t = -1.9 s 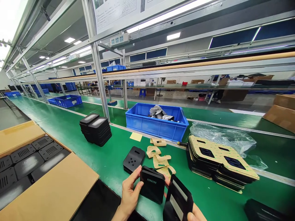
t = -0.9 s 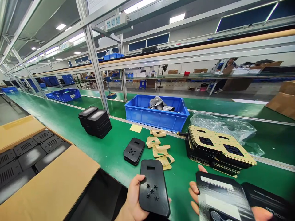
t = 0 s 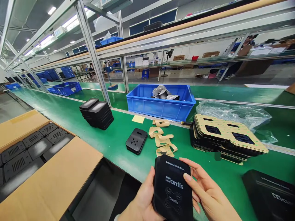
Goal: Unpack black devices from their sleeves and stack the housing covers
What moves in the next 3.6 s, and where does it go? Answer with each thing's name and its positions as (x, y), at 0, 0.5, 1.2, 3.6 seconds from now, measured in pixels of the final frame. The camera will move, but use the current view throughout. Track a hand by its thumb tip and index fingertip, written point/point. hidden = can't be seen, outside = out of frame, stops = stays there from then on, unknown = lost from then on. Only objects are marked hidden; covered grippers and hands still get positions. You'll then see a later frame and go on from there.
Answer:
black housing cover: (171, 189) (171, 190) (173, 189) (248, 189)
black Mantis face panel: (173, 187) (173, 189) (174, 187) (252, 188)
left hand: (153, 166)/(181, 176) (153, 167)/(184, 178) (153, 166)/(184, 176) (166, 178)/(170, 178)
right hand: (184, 171)/(181, 160) (176, 176)/(178, 159) (177, 176)/(180, 158) (282, 217)/(269, 206)

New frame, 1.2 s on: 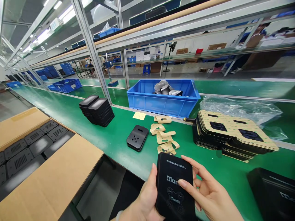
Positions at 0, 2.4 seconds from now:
black housing cover: (175, 187) (255, 188)
black Mantis face panel: (176, 186) (259, 187)
left hand: (154, 164)/(187, 175) (168, 176)/(171, 176)
right hand: (179, 175)/(182, 156) (293, 219)/(276, 205)

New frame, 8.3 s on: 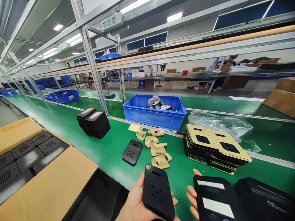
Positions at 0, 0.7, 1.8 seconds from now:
black housing cover: (158, 192) (167, 199) (170, 200)
left hand: (144, 172)/(167, 185) (150, 176)/(175, 187) (151, 176)/(168, 181)

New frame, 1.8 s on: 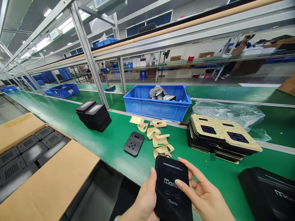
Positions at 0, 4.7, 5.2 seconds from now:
left hand: (152, 167)/(170, 172) (155, 146)/(154, 147) (143, 149)/(130, 132)

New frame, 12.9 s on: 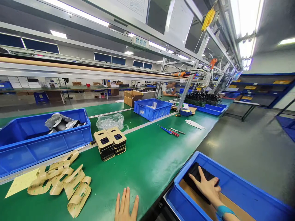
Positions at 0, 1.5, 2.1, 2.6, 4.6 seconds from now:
left hand: (138, 210)/(138, 196) outside/(138, 197) (137, 200)/(129, 188) (39, 197)/(28, 186) unknown
right hand: (192, 174)/(202, 170) (212, 210)/(220, 220) unknown

